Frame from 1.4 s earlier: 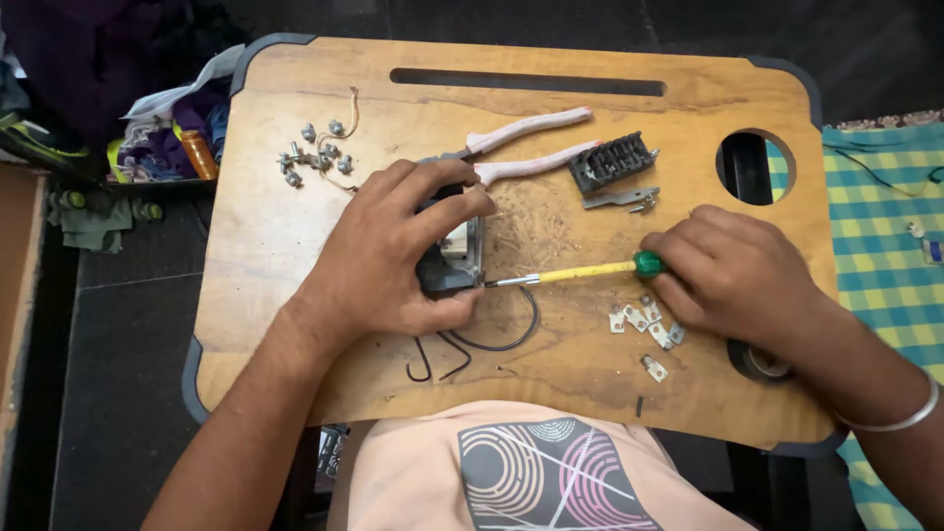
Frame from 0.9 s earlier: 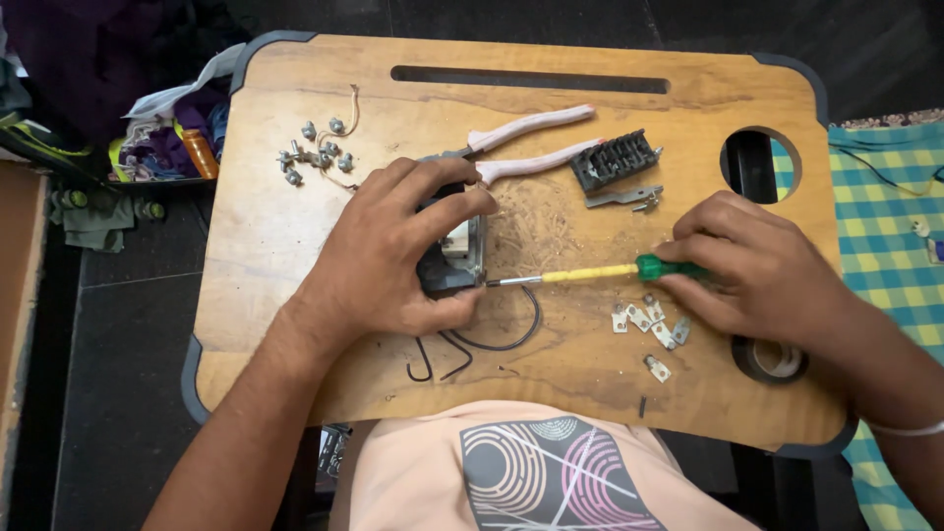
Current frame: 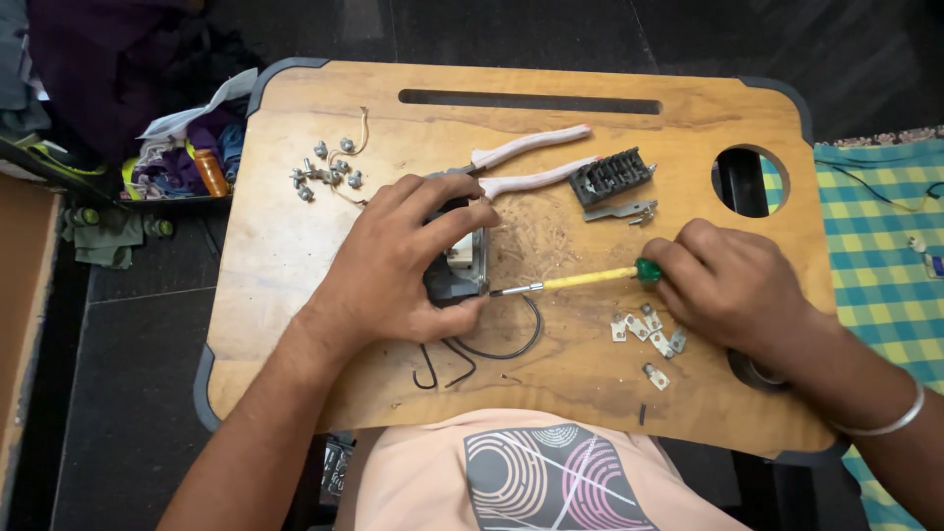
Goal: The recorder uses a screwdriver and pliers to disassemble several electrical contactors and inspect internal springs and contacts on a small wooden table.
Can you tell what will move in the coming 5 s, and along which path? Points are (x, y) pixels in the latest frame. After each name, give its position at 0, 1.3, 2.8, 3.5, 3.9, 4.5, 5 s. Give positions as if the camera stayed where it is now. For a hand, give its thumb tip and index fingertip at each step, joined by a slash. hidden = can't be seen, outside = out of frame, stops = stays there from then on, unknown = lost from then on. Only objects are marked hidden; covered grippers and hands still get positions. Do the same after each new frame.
green and yellow screwdriver: (631, 271) (633, 291) (630, 266) (631, 271) (637, 274) (707, 256) (771, 245)
grey metal base plate: (484, 257) (484, 257) (484, 257) (484, 257) (484, 257) (502, 256) (508, 257)
left hand: (472, 303)/(487, 217) (473, 302)/(486, 218) (472, 306)/(489, 221) (475, 305)/(486, 219) (478, 305)/(488, 221) (492, 306)/(490, 218) (492, 316)/(498, 217)
right hand: (653, 272)/(656, 253) (751, 227)/(719, 252) (712, 263)/(704, 223) (713, 246)/(701, 249) (716, 282)/(715, 253) (808, 248)/(793, 218) (909, 233)/(886, 210)

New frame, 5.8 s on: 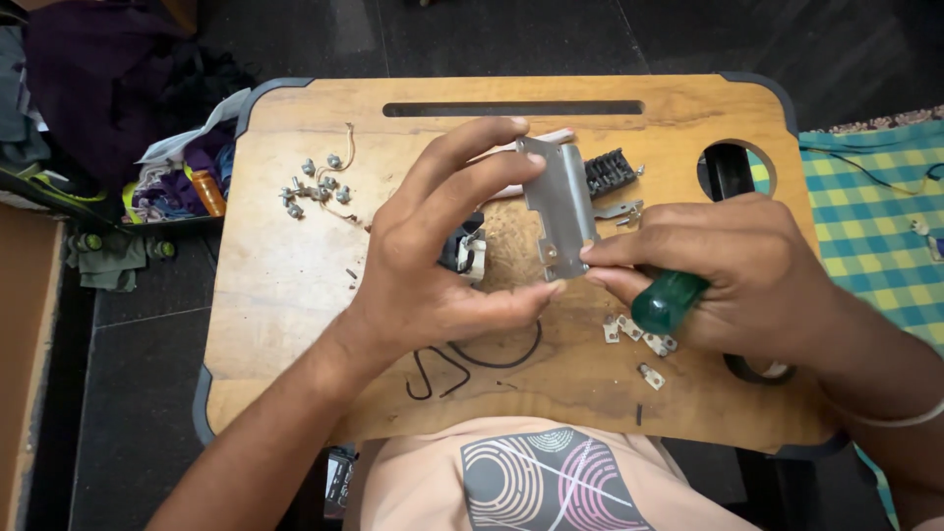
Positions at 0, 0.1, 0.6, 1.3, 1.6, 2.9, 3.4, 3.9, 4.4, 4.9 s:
green and yellow screwdriver: (667, 299) (661, 295) (752, 168) (674, 166) (750, 197) (831, 127) (798, 128) (798, 116) (889, 128) (719, 213)
black contactor housing: (454, 248) (454, 248) (454, 248) (454, 248) (454, 248) (454, 248) (454, 248) (454, 248) (432, 274) (434, 269)
grey metal base plate: (561, 208) (561, 210) (520, 213) (540, 229) (550, 225) (684, 114) (681, 113) (673, 119) (681, 118) (681, 118)
small metal screw: (586, 263) (586, 262) (682, 170) (641, 171) (638, 172) (638, 172) (638, 172) (638, 172) (638, 172) hidden
left hand: (550, 280)/(533, 170) (550, 287)/(540, 176) (526, 284)/(507, 180) (538, 300)/(537, 200) (554, 293)/(545, 189) (487, 287)/(461, 215) (478, 301)/(437, 211) (481, 340)/(436, 201) (468, 339)/(453, 197) (468, 333)/(458, 203)
right hand: (596, 289)/(596, 255) (597, 285)/(598, 262) (690, 180)/(702, 154) (652, 185)/(667, 168) (673, 206)/(687, 172) (753, 114)/(757, 115) (736, 106)/(733, 114) (731, 114)/(746, 118) (910, 100)/(897, 115) (659, 197)/(669, 199)

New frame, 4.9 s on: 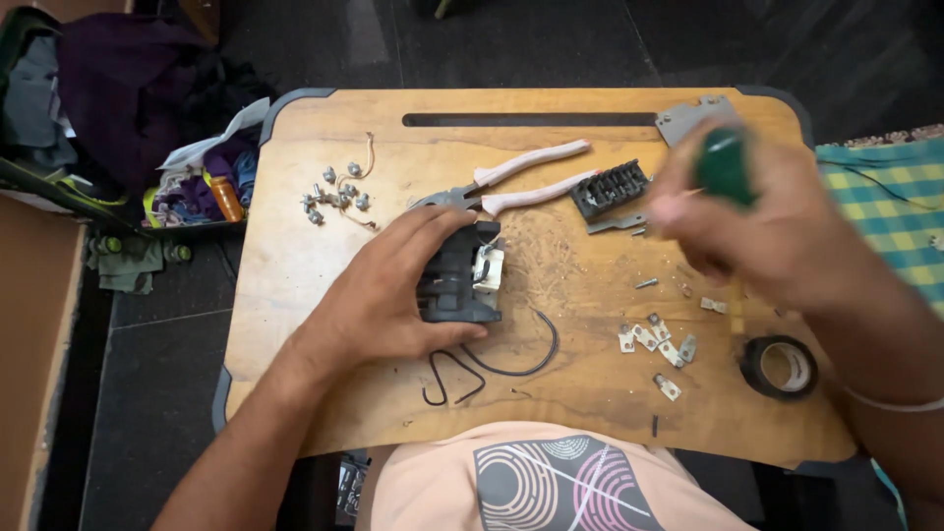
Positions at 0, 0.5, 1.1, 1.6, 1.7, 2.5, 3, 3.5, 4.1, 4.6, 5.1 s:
green and yellow screwdriver: (730, 221) (604, 241) (617, 261) (616, 232) (615, 232) (650, 213) (686, 220) (711, 215) (720, 209) (684, 183) (654, 211)
black contactor housing: (453, 273) (455, 259) (472, 271) (475, 280) (476, 280) (504, 279) (510, 312) (515, 308) (505, 290) (502, 291) (480, 298)
white coil with iron core: (488, 268) (497, 260) (507, 235) (512, 242) (512, 246) (526, 196) (565, 167) (594, 143) (602, 123) (569, 201) (568, 255)
grey iron armature bar: hidden hidden hidden hidden hidden (509, 272) (518, 311) (524, 308) (511, 294) (512, 294) (487, 301)
left hand: (482, 337)/(473, 210) (489, 349)/(460, 185) (425, 246)/(519, 172) (431, 257)/(521, 188) (430, 257)/(521, 190) (443, 269)/(530, 197) (458, 341)/(545, 213) (465, 350)/(539, 221) (499, 361)/(517, 232) (490, 360)/(506, 225) (454, 360)/(492, 226)
right hand: (671, 206)/(680, 207) (539, 307)/(528, 202) (543, 279)/(554, 206) (553, 286)/(550, 219) (552, 287)/(549, 222) (573, 223)/(566, 180) (629, 202)/(606, 159) (665, 178)/(634, 134) (674, 149)/(640, 136) (610, 196)/(610, 179) (607, 248)/(602, 225)

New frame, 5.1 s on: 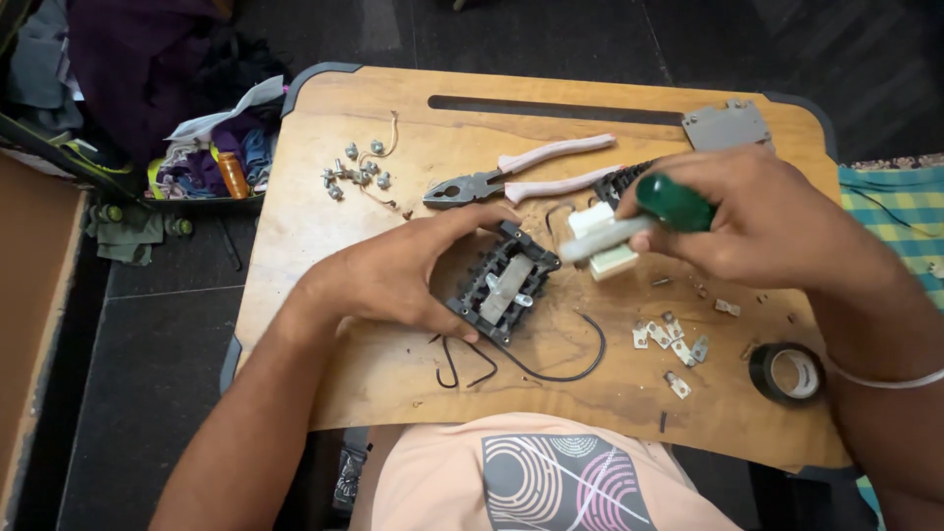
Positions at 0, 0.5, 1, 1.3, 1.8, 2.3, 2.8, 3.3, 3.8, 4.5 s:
green and yellow screwdriver: (680, 207) (645, 236) (645, 225) (644, 219) (642, 216) (636, 218) (639, 213) (768, 184) (681, 284) (674, 276)
black contactor housing: (501, 283) (500, 275) (479, 231) (482, 238) (483, 241) (483, 243) (485, 242) (485, 242) (513, 257) (477, 167)
white coil with iron core: (606, 240) (586, 266) (575, 254) (574, 255) (574, 252) (563, 246) stops
grey iron armature bar: (506, 288) (501, 276) (481, 240) (484, 245) (484, 248) (486, 251) (488, 251) (487, 247) (514, 257) (481, 155)
left hand: (469, 345)/(514, 212) (470, 338)/(515, 204) (461, 309)/(475, 160) (462, 310)/(477, 163) (463, 313)/(480, 166) (464, 313)/(482, 171) (468, 312)/(483, 170) (474, 315)/(486, 172) (499, 324)/(511, 186) (489, 212)/(460, 95)
right hand: (630, 241)/(626, 218) (638, 265)/(603, 240) (626, 252)/(600, 236) (627, 248)/(599, 234) (626, 243)/(591, 221) (624, 238)/(591, 219) (630, 232)/(599, 212) (715, 209)/(712, 185) (602, 281)/(580, 256) (599, 258)/(600, 235)

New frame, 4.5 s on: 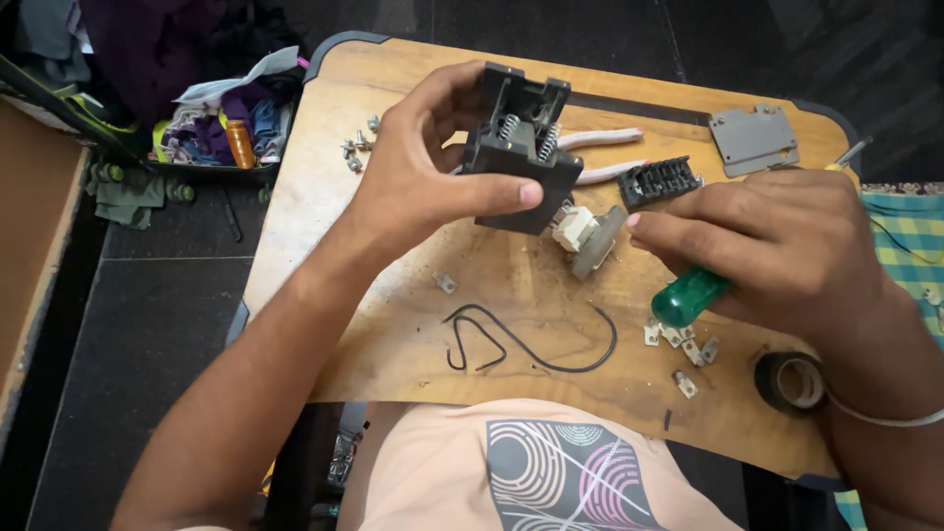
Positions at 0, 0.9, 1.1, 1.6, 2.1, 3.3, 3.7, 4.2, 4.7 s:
green and yellow screwdriver: (715, 277) (697, 287) (697, 290) (794, 288) (734, 291) (773, 273) (780, 349) (787, 454) (801, 409)
black contactor housing: (519, 150) (505, 36) (503, 47) (549, 212) (593, 191) (691, 203) (726, 266) (758, 353) (765, 300)
grey iron armature bar: (525, 139) hidden hidden (550, 214) (591, 183) (697, 173) (711, 244) (739, 342) (756, 276)
left hand: (530, 197)/(508, 75) outside (407, 22)/(504, 65) (475, 195)/(573, 156) (498, 139)/(597, 124) (584, 151)/(718, 112) (616, 243)/(739, 181) (625, 352)/(754, 266) (637, 259)/(749, 200)
right hand: (637, 253)/(642, 230) (634, 261)/(636, 240) (628, 262)/(636, 239) (690, 227)/(722, 198) (596, 304)/(715, 192) (648, 248)/(868, 129) (753, 247)/(921, 236) (858, 383)/(879, 297) (859, 321)/(887, 237)

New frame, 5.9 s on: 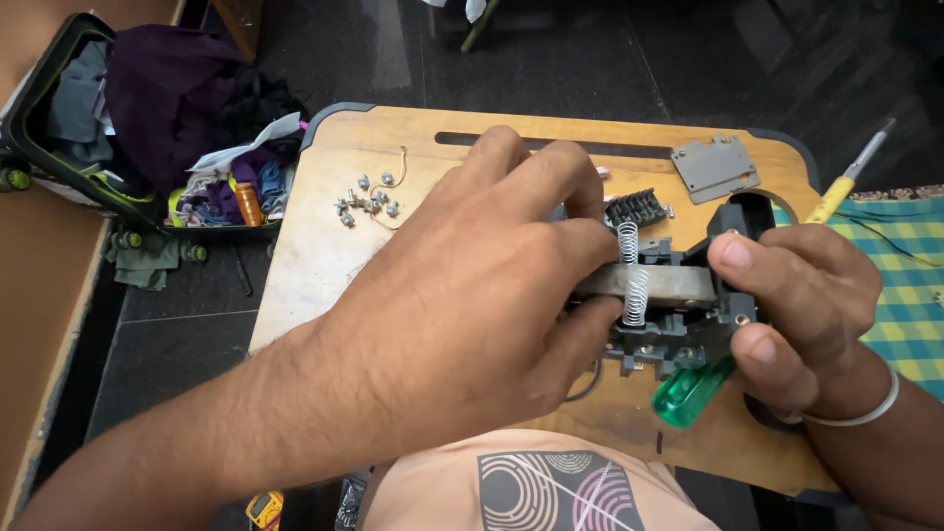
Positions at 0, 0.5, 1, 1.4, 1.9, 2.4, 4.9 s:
green and yellow screwdriver: (708, 376) (721, 370) (715, 378) (711, 376) hidden hidden (708, 446)
black contactor housing: (681, 302) (692, 305) (694, 306) (692, 305) hidden hidden (647, 370)
grey iron armature bar: (649, 283) (658, 270) (658, 265) (653, 258) (631, 243) (622, 236) (643, 239)
left hand: (604, 317)/(593, 281) (632, 298)/(615, 258) (623, 296)/(611, 255) (624, 287)/(605, 245) (607, 268)/(576, 225) (602, 252)/(569, 213) (591, 259)/(580, 202)
right hand: (714, 312)/(738, 319) (684, 289)/(767, 307) (688, 281)/(773, 314) (687, 275)/(770, 307) unknown

